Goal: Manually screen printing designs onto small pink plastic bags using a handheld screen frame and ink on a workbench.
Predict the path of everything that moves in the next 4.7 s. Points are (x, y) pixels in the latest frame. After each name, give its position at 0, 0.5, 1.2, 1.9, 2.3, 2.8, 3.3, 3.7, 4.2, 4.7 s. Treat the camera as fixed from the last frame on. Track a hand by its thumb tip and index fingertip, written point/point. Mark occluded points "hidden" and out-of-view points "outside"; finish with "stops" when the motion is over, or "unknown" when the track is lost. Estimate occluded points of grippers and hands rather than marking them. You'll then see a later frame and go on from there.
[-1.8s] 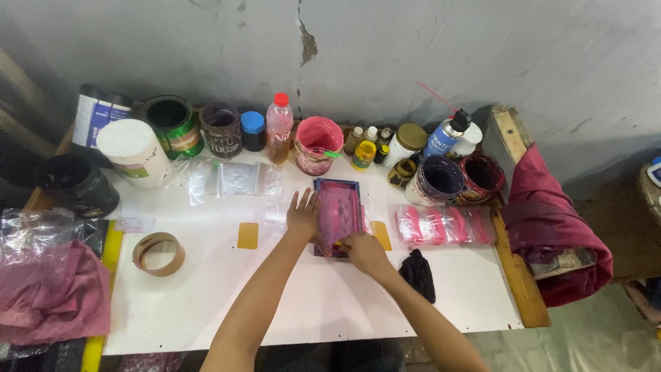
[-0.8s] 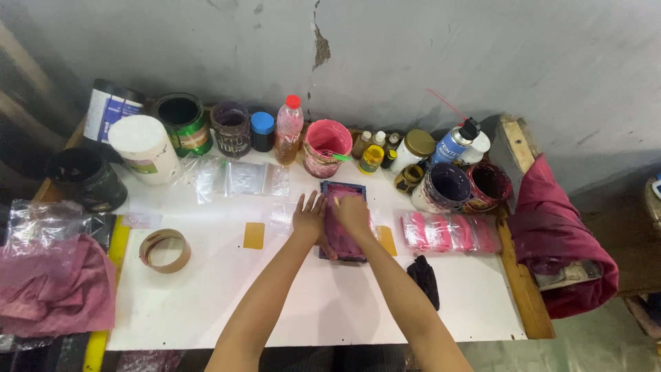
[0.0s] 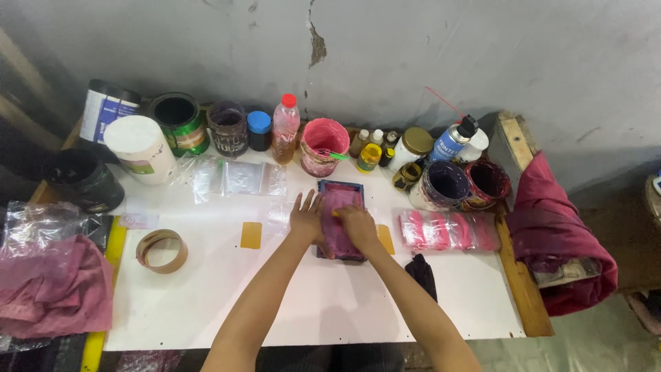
small yellow squeegee: (339, 213) (341, 226) (340, 241) (342, 212) (344, 227) (350, 199) (352, 239) (357, 254) (337, 251) (337, 251)
left hand: (329, 244)/(324, 199) (327, 245)/(325, 199) (329, 245)/(325, 199) (338, 258)/(327, 207) (343, 257)/(326, 210) (344, 260)/(327, 211) (346, 261)/(326, 210) (345, 261)/(326, 210) (321, 225)/(319, 223) (329, 232)/(317, 235)
right hand: (341, 214)/(335, 213) (344, 225)/(337, 223) (345, 244)/(334, 240) (338, 214)/(335, 216) (343, 231)/(338, 231) (345, 198)/(341, 196) (348, 242)/(345, 240) (348, 257)/(346, 252) (375, 226)/(377, 217) (380, 229)/(380, 224)

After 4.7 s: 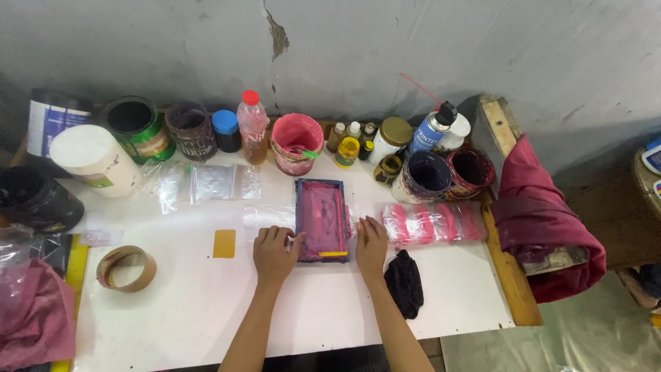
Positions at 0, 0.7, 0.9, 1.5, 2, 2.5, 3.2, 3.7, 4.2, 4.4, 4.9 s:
small ink-stained screen printing frame: (321, 220) (323, 221) (320, 220) (277, 222) (278, 225) (278, 225) (280, 224) (307, 219) (311, 219) stops
clear plastic bag strip with pink stripes: (271, 216) (271, 216) (271, 216) (324, 220) (326, 220) (327, 220) (340, 215) (347, 215) (348, 217) stops
left hand: (303, 234)/(292, 238) (305, 236)/(295, 242) (301, 236)/(292, 242) (255, 242)/(249, 251) (256, 244)/(250, 252) (256, 243)/(249, 251) (258, 243)/(252, 253) (286, 235)/(277, 243) (291, 233)/(283, 239) stops
right hand: (360, 226)/(360, 220) (355, 225)/(355, 220) (355, 225)/(355, 220) (354, 223)/(358, 221) (350, 218)/(355, 219) (354, 221)/(351, 213) (370, 218)/(366, 207) (378, 217)/(373, 207) stops

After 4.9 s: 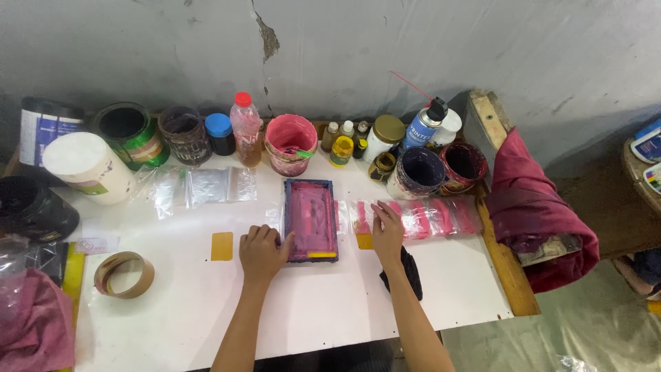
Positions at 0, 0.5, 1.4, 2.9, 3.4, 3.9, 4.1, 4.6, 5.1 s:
small yellow squeegee: (321, 254) (321, 254) (321, 254) (323, 254) (322, 253) (320, 250) (318, 245) (325, 218) (313, 206)
black rag: (407, 274) (400, 283) (325, 310) (368, 287) stops
left hand: (293, 234)/(278, 243) (270, 248)/(266, 251) (321, 283)/(319, 292) (311, 273)/(295, 215) (314, 264)/(292, 216) stops
right hand: (377, 215)/(372, 205) (386, 267)/(396, 264) (330, 274)/(328, 292) (321, 269)/(320, 249) (319, 257)/(318, 251) (318, 254)/(316, 250) (314, 250)/(313, 247) (321, 220)/(322, 218) (312, 211)/(311, 208)

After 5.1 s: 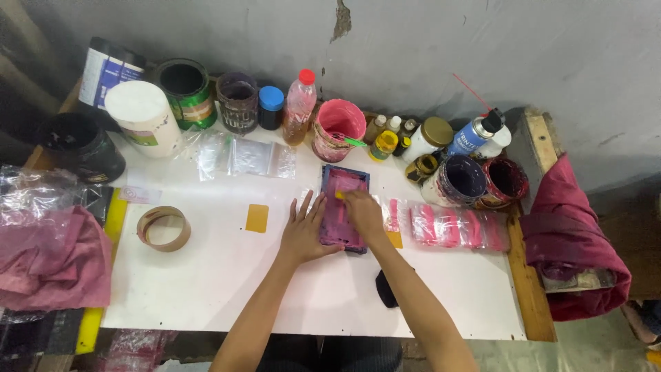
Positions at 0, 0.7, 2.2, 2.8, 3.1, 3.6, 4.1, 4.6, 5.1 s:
small yellow squeegee: (343, 194) (344, 227) (351, 180) (345, 200) (341, 215) (355, 194) (348, 194) (348, 179) (340, 186)
right hand: (345, 199)/(343, 196) (349, 230)/(344, 225) (351, 185)/(346, 180) (349, 204)/(348, 201) (340, 232)/(345, 222) (352, 196)/(361, 199) (343, 191)/(353, 196) (345, 181)/(354, 185) (333, 186)/(344, 192)

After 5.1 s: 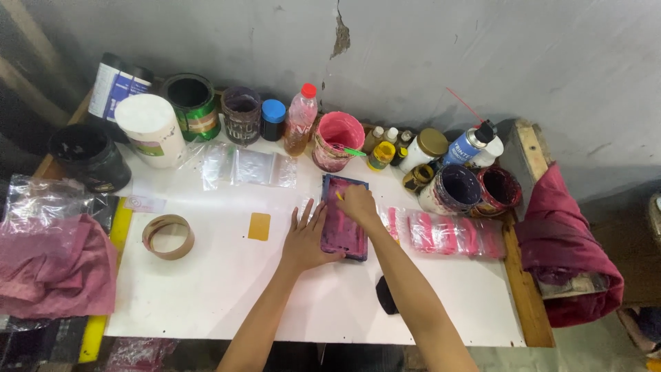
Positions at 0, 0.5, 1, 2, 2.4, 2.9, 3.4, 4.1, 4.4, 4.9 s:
small yellow squeegee: (340, 196) (343, 191) (338, 221) (347, 204) (345, 242) (342, 192) (339, 223) (350, 191) (347, 205) (346, 246)
right hand: (333, 196)/(344, 202) (342, 193)/(341, 190) (342, 222)/(335, 220) (346, 204)/(343, 203) (352, 246)/(343, 242) (338, 191)/(335, 190) (343, 224)/(335, 222) (352, 194)/(347, 192) (347, 206)/(344, 203) (350, 250)/(346, 247)

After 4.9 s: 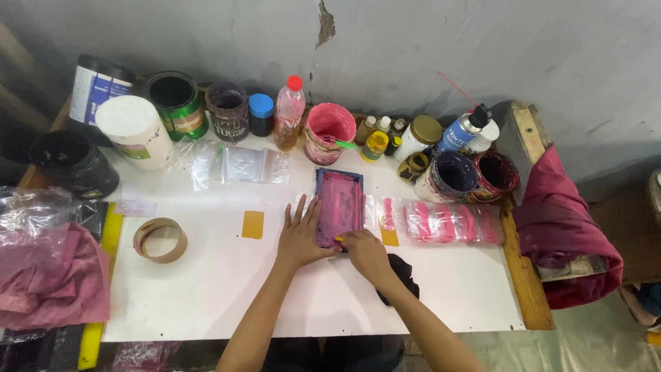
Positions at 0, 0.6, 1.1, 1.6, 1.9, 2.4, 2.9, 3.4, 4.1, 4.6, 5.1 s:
small yellow squeegee: (342, 239) (329, 209) (336, 203) (342, 190) (337, 190) (335, 176) (331, 212) (342, 201) (342, 219) (345, 207) (335, 191)
right hand: (346, 243)/(342, 240) (329, 214)/(332, 212) (336, 206)/(341, 209) (335, 192)/(348, 197) (331, 190)/(341, 197) (338, 180)/(339, 179) (336, 214)/(330, 211) (345, 206)/(341, 206) (346, 221)/(341, 218) (344, 208)/(347, 208) (331, 191)/(340, 196)

